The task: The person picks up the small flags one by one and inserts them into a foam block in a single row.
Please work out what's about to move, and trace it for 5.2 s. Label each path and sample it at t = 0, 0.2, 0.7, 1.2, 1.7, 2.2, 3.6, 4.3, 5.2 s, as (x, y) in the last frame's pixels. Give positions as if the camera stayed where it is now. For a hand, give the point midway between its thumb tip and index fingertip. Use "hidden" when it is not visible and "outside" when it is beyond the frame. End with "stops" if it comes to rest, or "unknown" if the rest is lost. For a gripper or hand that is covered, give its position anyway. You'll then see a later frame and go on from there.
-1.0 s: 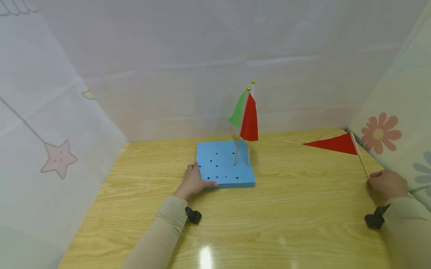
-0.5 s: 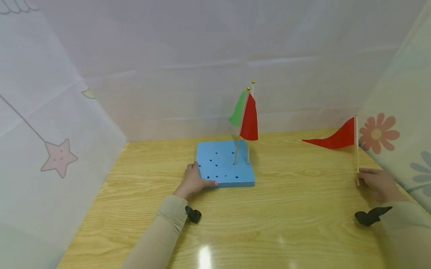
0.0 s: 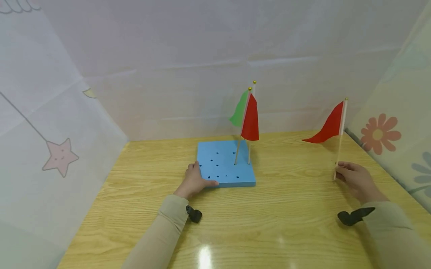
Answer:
small red flag on a wooden stick: (337, 127) (336, 125) (336, 120) (318, 115) (306, 112) (319, 115) (322, 120) (304, 110) (266, 103)
right hand: (340, 166) (335, 165) (325, 163) (313, 159) (307, 158) (303, 155) (306, 158) (287, 154) (256, 151)

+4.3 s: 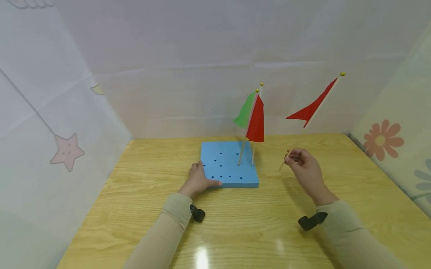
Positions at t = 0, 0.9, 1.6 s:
small red flag on a wooden stick: (310, 114) (272, 105) (249, 113)
right hand: (291, 156) (260, 152) (240, 153)

